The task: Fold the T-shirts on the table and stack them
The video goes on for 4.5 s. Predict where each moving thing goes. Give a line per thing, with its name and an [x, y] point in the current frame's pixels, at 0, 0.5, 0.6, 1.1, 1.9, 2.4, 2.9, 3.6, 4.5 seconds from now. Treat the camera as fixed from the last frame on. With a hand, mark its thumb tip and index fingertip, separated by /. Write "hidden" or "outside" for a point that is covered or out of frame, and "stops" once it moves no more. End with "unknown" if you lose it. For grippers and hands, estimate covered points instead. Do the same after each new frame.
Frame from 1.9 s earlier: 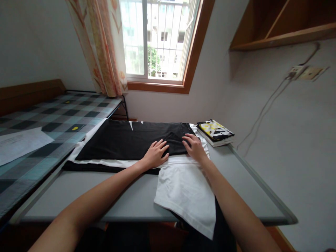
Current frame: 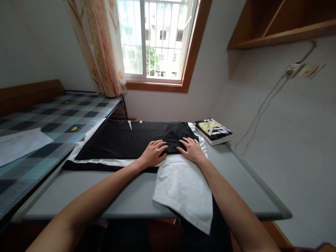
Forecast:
left hand: [166, 154]/[169, 148] [145, 154]/[142, 154] [143, 154]/[141, 153] [140, 157]/[138, 154] [141, 158]/[138, 157] [143, 154]/[142, 155] [145, 159]/[142, 157] [145, 158]/[142, 156] [137, 157]/[137, 155]
right hand: [178, 147]/[179, 141] [181, 147]/[180, 146] [180, 147]/[180, 146] [181, 147]/[180, 146] [180, 148]/[178, 147] [181, 147]/[181, 147] [177, 151]/[177, 151] [183, 149]/[180, 148] [195, 147]/[190, 144]

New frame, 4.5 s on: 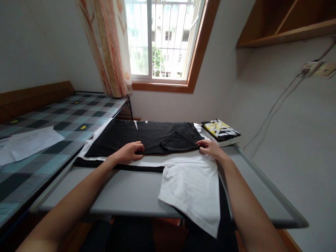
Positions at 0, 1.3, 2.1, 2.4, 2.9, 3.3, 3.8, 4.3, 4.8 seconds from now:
black Nike T-shirt: [148, 138] [148, 138] [148, 140] [146, 143] [146, 146] [147, 147] [147, 146] [150, 137] [151, 136]
white T-shirt: [179, 175] [179, 175] [179, 176] [179, 182] [180, 187] [181, 189] [160, 175] stops
plain black T-shirt: [135, 168] [135, 168] [133, 171] [132, 178] [132, 186] [131, 189] [125, 190] stops
left hand: [143, 156]/[143, 154] [146, 156]/[151, 145] [146, 159]/[150, 147] [145, 165]/[150, 151] [144, 171]/[150, 155] [141, 173]/[147, 158] [84, 163]/[86, 163] [101, 133]/[100, 130] [103, 133]/[102, 130]
right hand: [201, 148]/[195, 145] [197, 148]/[194, 146] [199, 150]/[196, 149] [201, 155]/[197, 153] [204, 160]/[200, 159] [206, 163]/[202, 162] [210, 161]/[206, 160] [199, 138]/[198, 138] [199, 137]/[199, 138]

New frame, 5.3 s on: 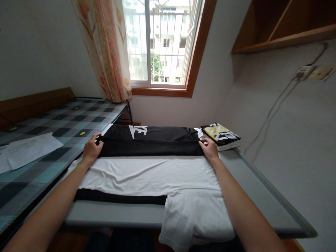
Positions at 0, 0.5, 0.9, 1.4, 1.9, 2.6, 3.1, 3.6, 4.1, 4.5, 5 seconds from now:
left hand: [101, 141]/[101, 134] [101, 144]/[106, 140] [100, 143]/[101, 137] [100, 143]/[100, 140] [100, 141]/[101, 140] [105, 141]/[104, 137] [125, 152]/[127, 143] [125, 152]/[127, 143] [121, 148]/[120, 141] stops
right hand: [199, 141]/[199, 142] [200, 143]/[200, 142] [200, 143]/[200, 142] [200, 141]/[200, 142] [201, 142]/[200, 141] [202, 141]/[202, 140] [170, 154]/[170, 144] [172, 152]/[174, 143] [181, 148]/[183, 141] [181, 149]/[183, 142] [179, 150]/[175, 146]

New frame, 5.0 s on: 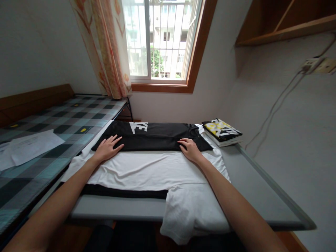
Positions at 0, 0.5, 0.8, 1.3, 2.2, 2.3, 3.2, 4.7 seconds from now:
left hand: [123, 146]/[121, 138] [125, 145]/[125, 137] [146, 150]/[146, 144] [157, 148]/[156, 140] unknown
right hand: [180, 146]/[176, 142] [180, 146]/[177, 142] [180, 146]/[177, 143] [179, 146]/[177, 142] [169, 150]/[172, 140] [171, 148]/[174, 139] [188, 140]/[197, 134] [171, 148]/[177, 138]

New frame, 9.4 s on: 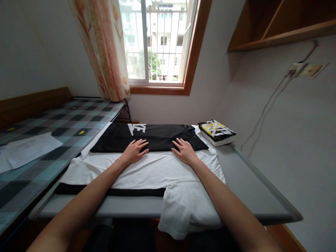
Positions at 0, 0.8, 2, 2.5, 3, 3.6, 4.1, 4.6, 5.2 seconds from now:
white T-shirt: [158, 175] [158, 175] [157, 174] [158, 174] [157, 174] [156, 182] [155, 185] stops
plain black T-shirt: [124, 192] [124, 192] [124, 192] [124, 192] [123, 191] [116, 203] [114, 208] stops
left hand: [148, 150]/[149, 143] [149, 151]/[147, 141] [98, 141]/[90, 145] [96, 145]/[94, 145] [98, 143]/[96, 143] [90, 148]/[88, 148] [106, 148]/[106, 142] [106, 160]/[114, 156] [94, 154]/[100, 154]
right hand: [172, 149]/[173, 142] [172, 150]/[172, 142] [204, 139]/[205, 138] [197, 143]/[202, 140] [196, 143]/[201, 142] [199, 150]/[204, 148] [194, 151]/[198, 142] [205, 159]/[198, 153] [208, 152]/[202, 149]

